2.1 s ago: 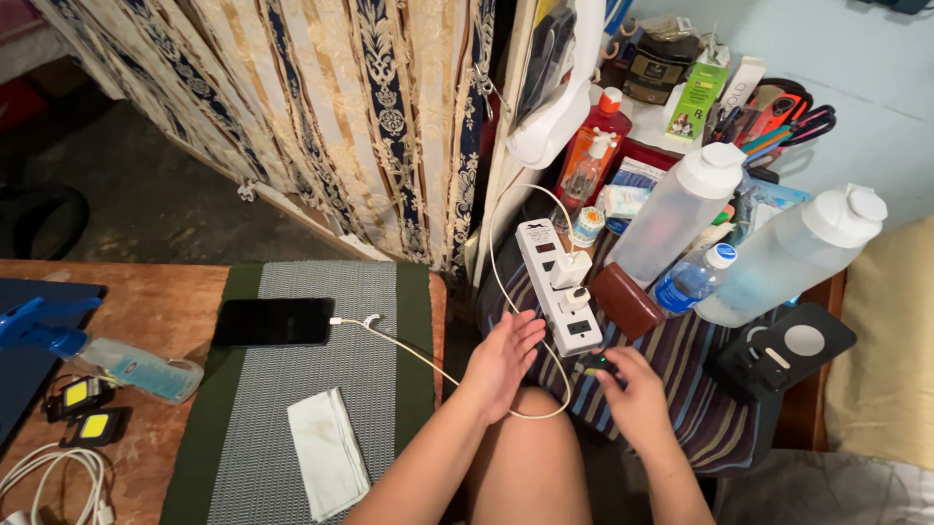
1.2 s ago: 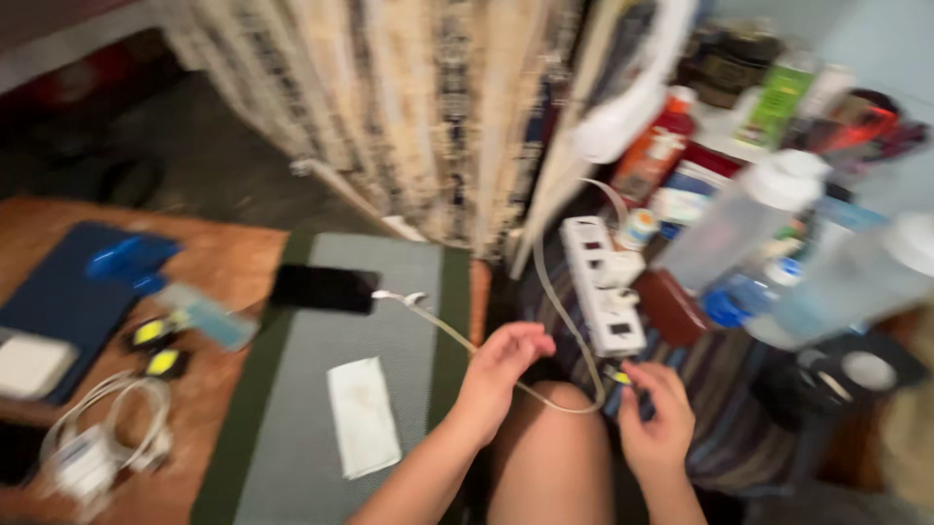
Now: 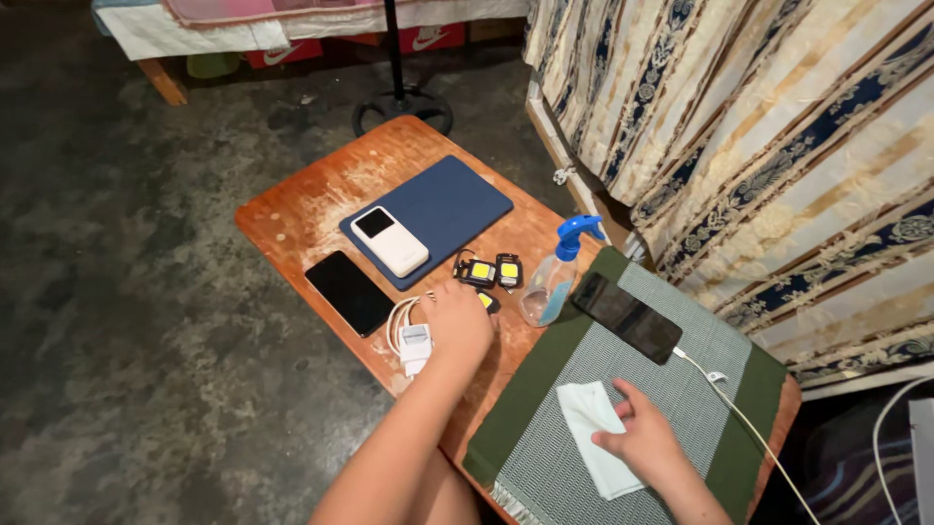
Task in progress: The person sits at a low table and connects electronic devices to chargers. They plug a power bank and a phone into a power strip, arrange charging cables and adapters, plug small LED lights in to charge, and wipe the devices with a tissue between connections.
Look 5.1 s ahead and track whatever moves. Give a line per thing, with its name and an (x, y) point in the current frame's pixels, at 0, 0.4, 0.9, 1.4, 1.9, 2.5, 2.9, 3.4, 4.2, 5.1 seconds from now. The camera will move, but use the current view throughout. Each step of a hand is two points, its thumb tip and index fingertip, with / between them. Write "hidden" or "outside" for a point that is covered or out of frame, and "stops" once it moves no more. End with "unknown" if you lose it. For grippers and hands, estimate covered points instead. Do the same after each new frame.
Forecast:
white folded tissue: (595, 435) (655, 436) (635, 440) (645, 455) (639, 456) (619, 429) (622, 431) (632, 469) (624, 451) (687, 463)
small black and yellow LED light: (485, 302) (592, 415) (622, 457) (618, 444) (617, 440) (610, 443) (614, 444) (618, 443) (610, 444) (613, 426)
left hand: (498, 318)/(467, 295) (582, 447)/(582, 400) (632, 478)/(606, 430) (630, 468)/(613, 432) (625, 464)/(609, 429) (624, 462)/(603, 429) (627, 465)/(606, 426) (619, 469)/(608, 431) (620, 467)/(610, 431) (620, 436)/(593, 433)
right hand: (594, 435)/(614, 387) (648, 440)/(641, 394) (654, 456)/(637, 425) (654, 459)/(639, 439) (645, 467)/(637, 453) (627, 438)/(614, 418) (631, 440)/(617, 419) (642, 478)/(622, 462) (645, 468)/(623, 438) (703, 475)/(681, 438)

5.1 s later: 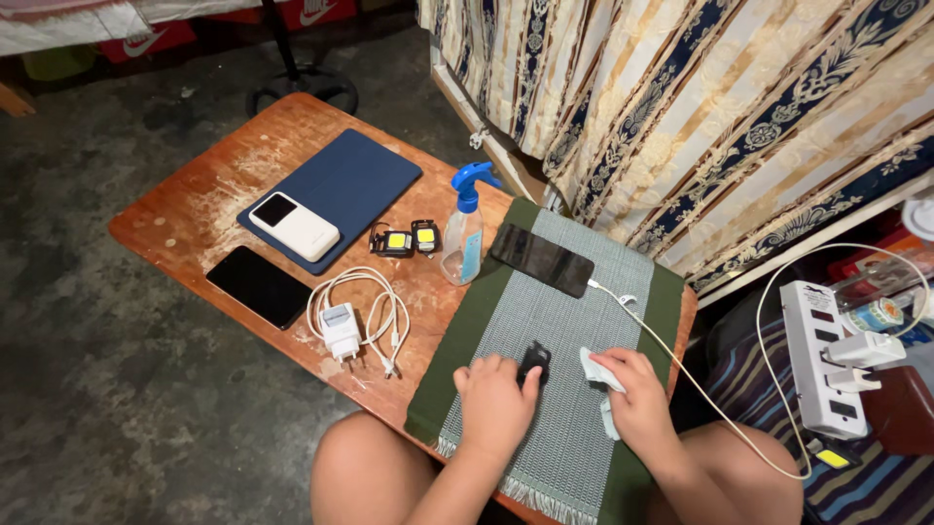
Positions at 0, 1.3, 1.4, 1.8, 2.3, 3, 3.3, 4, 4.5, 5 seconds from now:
white folded tissue: (601, 379) (549, 358) (546, 357) (549, 358) (526, 342) (560, 373) (540, 353) (541, 358) (560, 386) (604, 348)
left hand: (540, 370)/(518, 374) (543, 392)/(517, 373) (543, 392)/(518, 373) (544, 391)/(518, 373) (539, 392)/(520, 365) (544, 390)/(523, 366) (544, 391)/(521, 370) (545, 388)/(519, 370) (545, 389)/(520, 369) (538, 382)/(517, 351)
right hand: (617, 387)/(594, 359) (548, 364)/(540, 353) (546, 360)/(541, 352) (555, 363)/(553, 359) (533, 341)/(525, 339) (566, 376)/(552, 362) (548, 360)/(535, 346) (562, 364)/(540, 343) (583, 391)/(558, 372) (609, 358)/(600, 340)

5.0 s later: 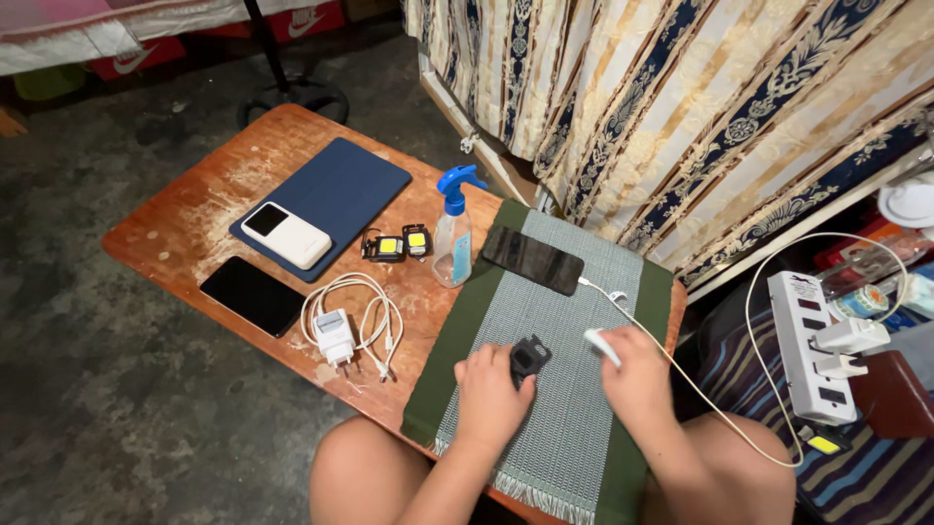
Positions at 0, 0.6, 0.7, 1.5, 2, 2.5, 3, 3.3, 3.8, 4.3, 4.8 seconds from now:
white folded tissue: (601, 346) (612, 377) stops
small black and yellow LED light: (825, 442) (825, 442) (825, 442) (825, 442) (825, 455) (828, 456) (843, 435) (818, 419) (777, 406) (755, 410) (732, 413)
small black and yellow LED light: (528, 357) (551, 381) (553, 380) (568, 410) (727, 443) (757, 437) (777, 354) (774, 361) (757, 348) (761, 328) (791, 396)
short black charging cable: hidden hidden hidden hidden (857, 419) (855, 415) (873, 395) (879, 400) (875, 393) (880, 410) (876, 409)
left hand: (535, 379)/(514, 349) (531, 376)/(566, 393) (531, 379)/(562, 393) (556, 397)/(570, 390) (716, 431)/(735, 428) (745, 426)/(762, 421) (769, 358)/(773, 350) (765, 361)/(774, 360) (747, 347)/(759, 352) (759, 327)/(754, 328) (782, 381)/(798, 386)
right hand: (606, 355)/(597, 337) (560, 385)/(553, 368) (562, 383)/(554, 368) (764, 428)/(759, 411) (838, 460)/(854, 445) (838, 447)/(853, 444) (864, 420)/(875, 424) (858, 413)/(855, 414) (825, 406)/(833, 410) (849, 418)/(846, 426) (840, 420)/(830, 422)

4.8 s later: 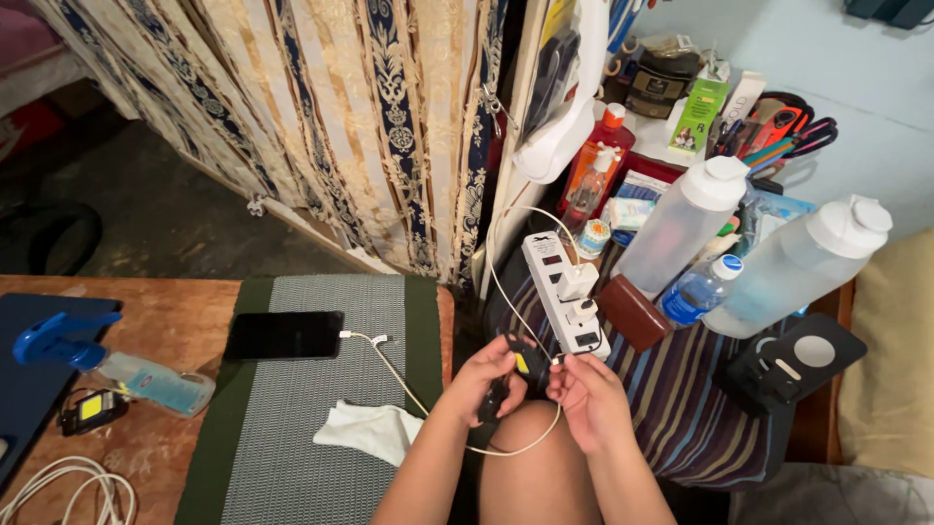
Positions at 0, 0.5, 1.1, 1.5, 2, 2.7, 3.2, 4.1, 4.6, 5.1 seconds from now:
small black and yellow LED light: (493, 400) (494, 406) (494, 411) (502, 416) (480, 398) (479, 416) (480, 415) (254, 494) (159, 440) (140, 449)
small black and yellow LED light: (525, 362) (532, 365) (532, 366) (537, 369) (549, 377) (582, 380) (584, 381) hidden hidden hidden
left hand: (511, 353)/(531, 347) (520, 359)/(533, 350) (520, 359)/(532, 348) (524, 364)/(535, 350) (473, 341)/(494, 347) (478, 361)/(499, 368) (464, 351)/(501, 368) (282, 505)/(276, 471) outside outside
right hand: (574, 358)/(569, 364) (564, 358)/(561, 360) (560, 359)/(558, 357) (561, 361)/(558, 360) (567, 365)/(572, 363) (594, 390)/(597, 368) (594, 396)/(605, 372) (295, 483)/(285, 454) (191, 428)/(191, 407) (178, 433)/(182, 422)

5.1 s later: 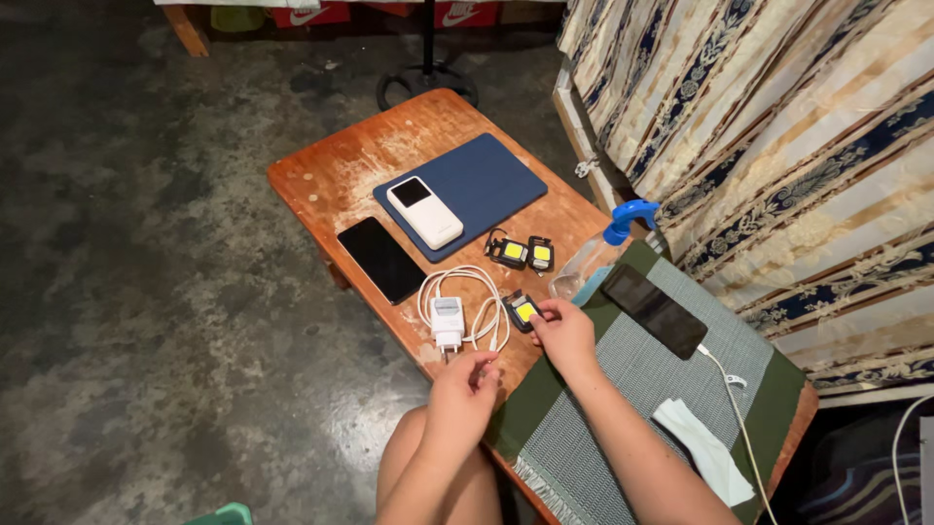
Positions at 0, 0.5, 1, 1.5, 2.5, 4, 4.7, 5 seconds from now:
white folded tissue: (703, 452) (703, 452) (703, 452) (703, 452) (703, 452) (703, 452) (679, 462) (610, 475)
small black and yellow LED light: (511, 252) (516, 251) (533, 266) (574, 410) (566, 406) stops
small black and yellow LED light with short black cable: (541, 254) (541, 254) (541, 254) (541, 254) (549, 294) (616, 383) stops
left hand: (496, 370)/(495, 353) (511, 270)/(521, 249) (527, 291)/(526, 261) (574, 415)/(580, 383) (548, 312)/(547, 280) (585, 320)/(585, 318) (617, 440)/(623, 419) (616, 475)/(615, 452)
right hand: (532, 316)/(535, 310) (560, 324)/(562, 318) (591, 346)/(591, 338) (612, 371)/(607, 364) (606, 376)/(601, 370) (639, 370)/(636, 361) (681, 453)/(699, 451) (633, 457)/(632, 446)

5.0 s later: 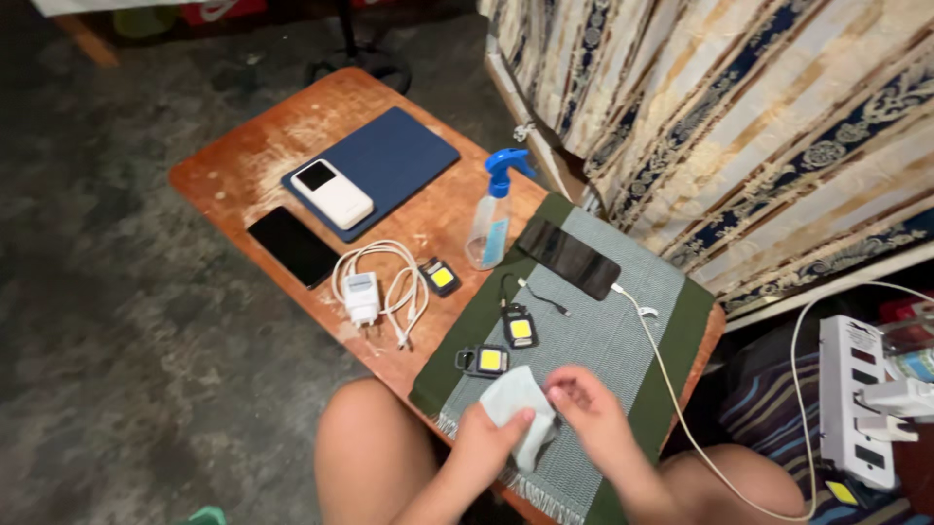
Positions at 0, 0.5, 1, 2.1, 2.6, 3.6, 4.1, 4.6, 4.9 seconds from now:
white folded tissue: (520, 411) (598, 432) (608, 398) (585, 417) (605, 404) (559, 413) (617, 426) (606, 414) (563, 404)
small black and yellow LED light: (489, 360) (491, 360) (565, 408) (555, 407) (566, 407) (550, 402) (569, 403) (566, 404) (552, 410)
left hand: (532, 412)/(533, 392) (486, 389)/(476, 344) (562, 440)/(557, 393) (561, 435)/(552, 393) (560, 437)/(549, 394) (561, 431)/(551, 395) (562, 432)/(552, 393) (567, 433)/(552, 392) (561, 428)/(551, 395)
right hand: (551, 394)/(550, 385) (608, 419)/(575, 383) (602, 401)/(599, 379) (590, 436)/(569, 400) (602, 406)/(596, 385) (572, 423)/(552, 396) (619, 429)/(606, 402) (613, 421)/(602, 395) (575, 415)/(562, 389)

